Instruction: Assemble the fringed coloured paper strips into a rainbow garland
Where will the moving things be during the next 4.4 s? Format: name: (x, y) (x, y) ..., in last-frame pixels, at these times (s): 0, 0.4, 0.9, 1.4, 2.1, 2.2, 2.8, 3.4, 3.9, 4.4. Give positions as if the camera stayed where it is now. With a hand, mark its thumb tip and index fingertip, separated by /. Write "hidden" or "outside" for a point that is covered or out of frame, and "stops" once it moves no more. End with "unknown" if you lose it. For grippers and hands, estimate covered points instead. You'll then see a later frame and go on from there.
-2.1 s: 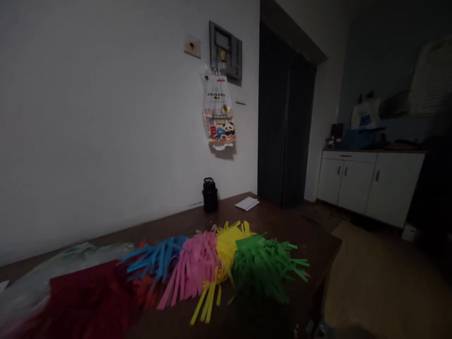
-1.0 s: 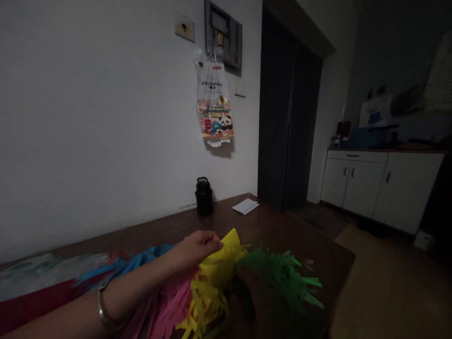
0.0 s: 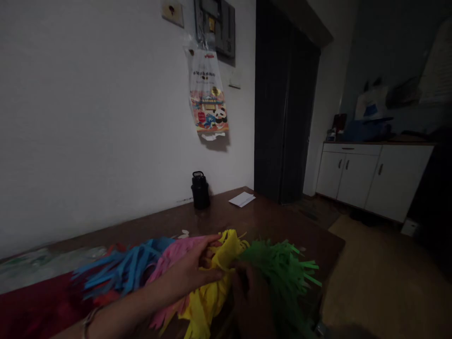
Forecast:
yellow fringed paper sheet: (220, 264) (220, 271) (220, 274) stops
left hand: (220, 272)/(221, 238) (212, 261)/(219, 267) (215, 266)/(216, 278) (217, 266)/(220, 276) (220, 287)/(217, 303) (219, 287)/(214, 302) (219, 289)/(213, 305) stops
right hand: (237, 273)/(231, 274) (239, 270)/(231, 280) (225, 278)/(228, 268) unknown

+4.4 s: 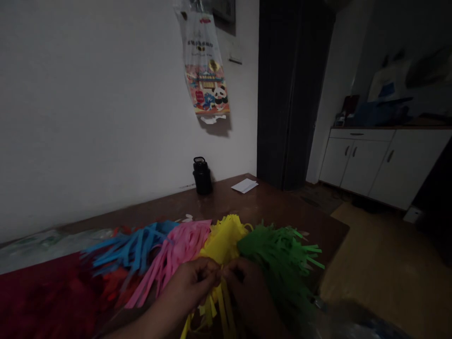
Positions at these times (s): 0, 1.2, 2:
left hand: (222, 273)/(216, 285) (210, 292)/(209, 295) (216, 262)/(212, 259)
right hand: (227, 273)/(223, 277) (228, 279)/(229, 261) (236, 267)/(232, 268)

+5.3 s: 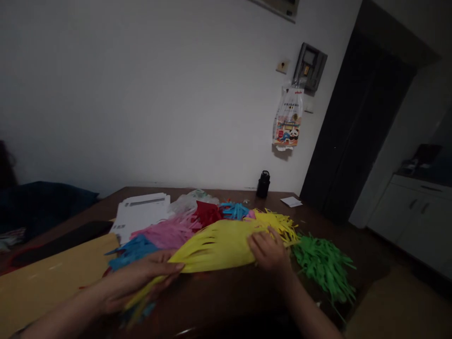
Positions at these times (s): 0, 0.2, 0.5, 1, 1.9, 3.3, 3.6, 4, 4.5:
yellow fringed paper sheet: (220, 246) (210, 266) (210, 273) (218, 275) (218, 278) (219, 277) (219, 276) (213, 269) (214, 290)
left hand: (188, 265)/(177, 277) (166, 265)/(162, 271) (194, 298)/(212, 281) (205, 295)/(214, 301) (204, 302)/(215, 302) (204, 297)/(214, 299) (202, 302)/(217, 292) (198, 298)/(215, 301) unknown
right hand: (255, 246)/(246, 240) (233, 276)/(231, 273) (235, 289)/(233, 284) (231, 303)/(230, 299) (228, 293)/(227, 301) (234, 291)/(233, 300) (236, 289)/(233, 292) (225, 301)/(221, 293) (233, 283)/(231, 290)

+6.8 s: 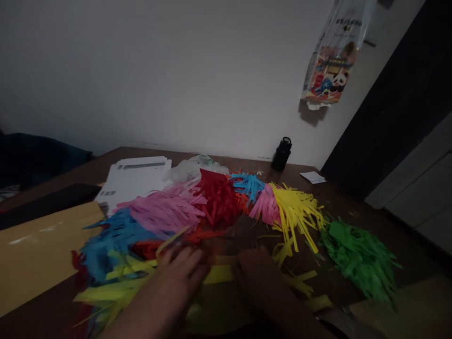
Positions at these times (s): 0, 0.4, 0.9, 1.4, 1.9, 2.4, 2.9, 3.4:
yellow fringed paper sheet: (220, 275) (220, 275) (218, 281) (217, 281) stops
left hand: (197, 273)/(208, 271) (202, 275)/(209, 280) (206, 278)/(208, 288) (192, 279)/(200, 281) (199, 283)/(211, 281) (200, 278)/(209, 278) (192, 285)/(204, 277) unknown
right hand: (239, 263)/(239, 271) (223, 274)/(229, 265) (222, 293)/(231, 293) (241, 272)/(241, 276) (220, 279)/(228, 287) (215, 277)/(223, 283) (226, 275)/(229, 278) (237, 265)/(235, 270)

